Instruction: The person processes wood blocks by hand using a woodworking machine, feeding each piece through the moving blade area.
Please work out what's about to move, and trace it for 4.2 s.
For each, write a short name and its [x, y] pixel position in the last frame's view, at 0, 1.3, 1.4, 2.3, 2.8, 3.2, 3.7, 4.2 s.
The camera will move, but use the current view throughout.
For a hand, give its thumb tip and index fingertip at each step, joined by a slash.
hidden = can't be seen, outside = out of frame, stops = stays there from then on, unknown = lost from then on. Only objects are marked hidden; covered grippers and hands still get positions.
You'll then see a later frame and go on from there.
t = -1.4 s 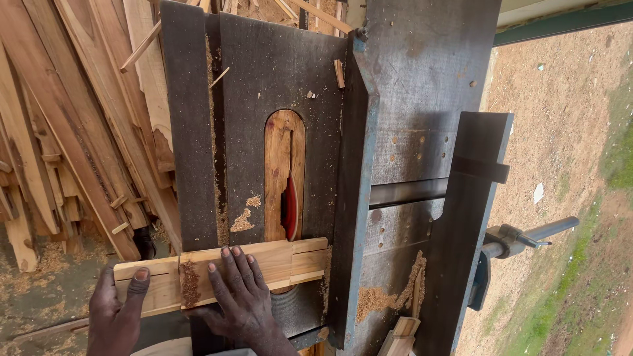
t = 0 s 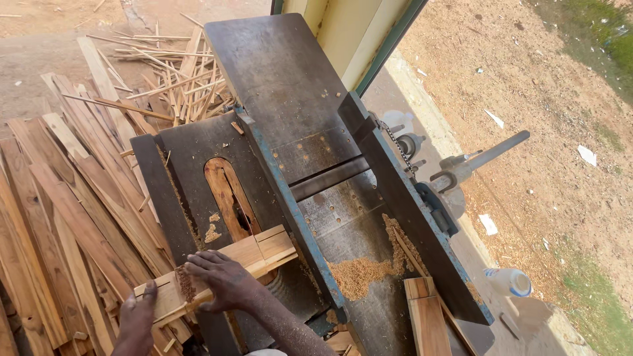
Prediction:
pale wooden block with notched ends: [216, 274] [197, 285] [198, 283] [205, 275] [201, 297] [247, 336] hidden hidden
reddish-brown wooden block with tenon ends: [428, 321] [428, 321] [428, 321] [428, 321] [428, 321] [428, 321] [409, 323] outside
left hand: [150, 281]/[144, 294] [133, 292]/[137, 300] [134, 292]/[138, 300] [138, 283]/[144, 294] [137, 306]/[135, 310] [197, 315]/[187, 303] outside outside
right hand: [197, 312]/[187, 259] [185, 309]/[173, 282] [186, 306]/[174, 282] [186, 297]/[180, 267] [196, 323]/[180, 288] outside/[253, 319] outside outside

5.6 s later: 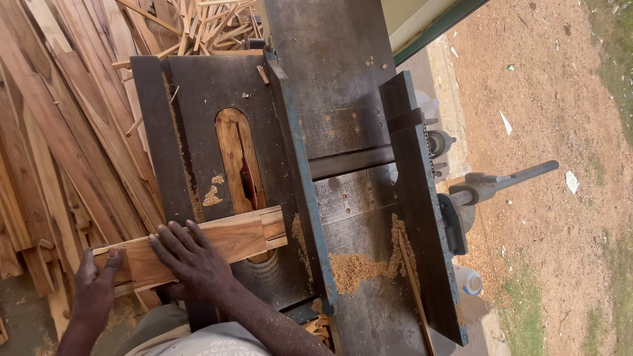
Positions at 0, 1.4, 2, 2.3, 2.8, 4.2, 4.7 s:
reddish-brown wooden block with tenon ends: [191, 251] [200, 287] [181, 259] [179, 252] [179, 236] [191, 275] [172, 287]
left hand: [116, 249]/[118, 250] [127, 305]/[110, 287] [108, 269]/[110, 264] [107, 272]/[113, 276] [106, 265]/[108, 262] [108, 262]/[115, 263] [81, 281]/[90, 270]
right hand: [172, 288]/[155, 237] [170, 297]/[175, 285] [151, 302]/[137, 262] [148, 298]/[138, 259] [147, 289]/[140, 252] [156, 315]/[145, 273] [152, 296]/[143, 274]

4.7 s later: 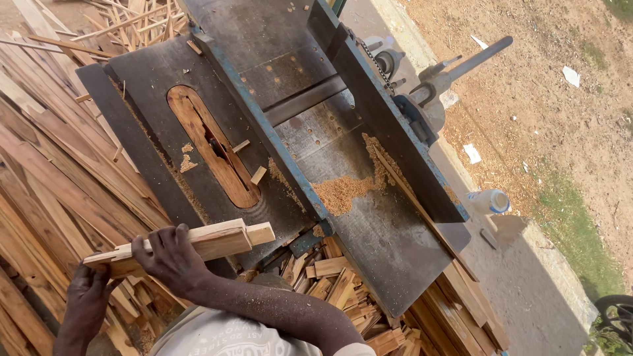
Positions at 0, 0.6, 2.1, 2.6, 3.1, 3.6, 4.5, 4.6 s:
reddish-brown wooden block with tenon ends: [178, 248] [213, 214] [182, 259] [192, 235] [190, 228] [182, 221] [206, 241] [219, 253]
left hand: [103, 262]/[109, 254] [188, 288]/[182, 262] [134, 284]/[139, 287] [152, 255]/[145, 260] [153, 250]/[142, 257] [142, 237]/[127, 249] [165, 272]/[158, 251] [172, 269]/[165, 258]
right hand: [162, 258]/[145, 236] [184, 239]/[231, 195] [183, 296]/[171, 261] [182, 264]/[168, 229] [181, 251]/[172, 222] [184, 244]/[163, 217] [213, 255]/[200, 232] [212, 275]/[194, 254]

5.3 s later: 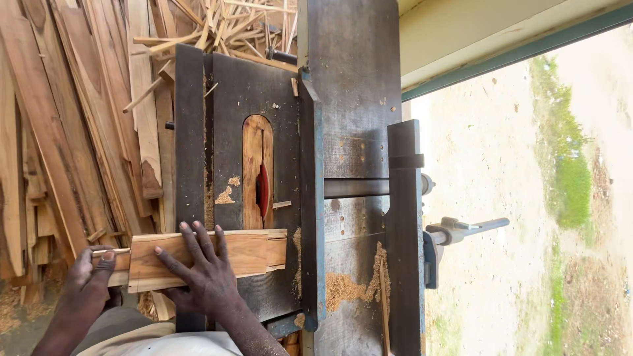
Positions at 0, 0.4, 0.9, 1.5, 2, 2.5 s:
reddish-brown wooden block with tenon ends: [190, 258] [193, 251] [192, 252] [190, 249] [193, 234] [203, 219]
left hand: [111, 252]/[116, 255] [123, 254]/[112, 256] [117, 254]/[106, 255] [116, 250]/[105, 251] [110, 231]/[101, 238] [112, 205]/[107, 221]
right hand: [167, 293]/[156, 247] [166, 280]/[163, 234] [167, 277]/[164, 231] [170, 274]/[166, 229] [172, 273]/[166, 226] [166, 267]/[165, 221]

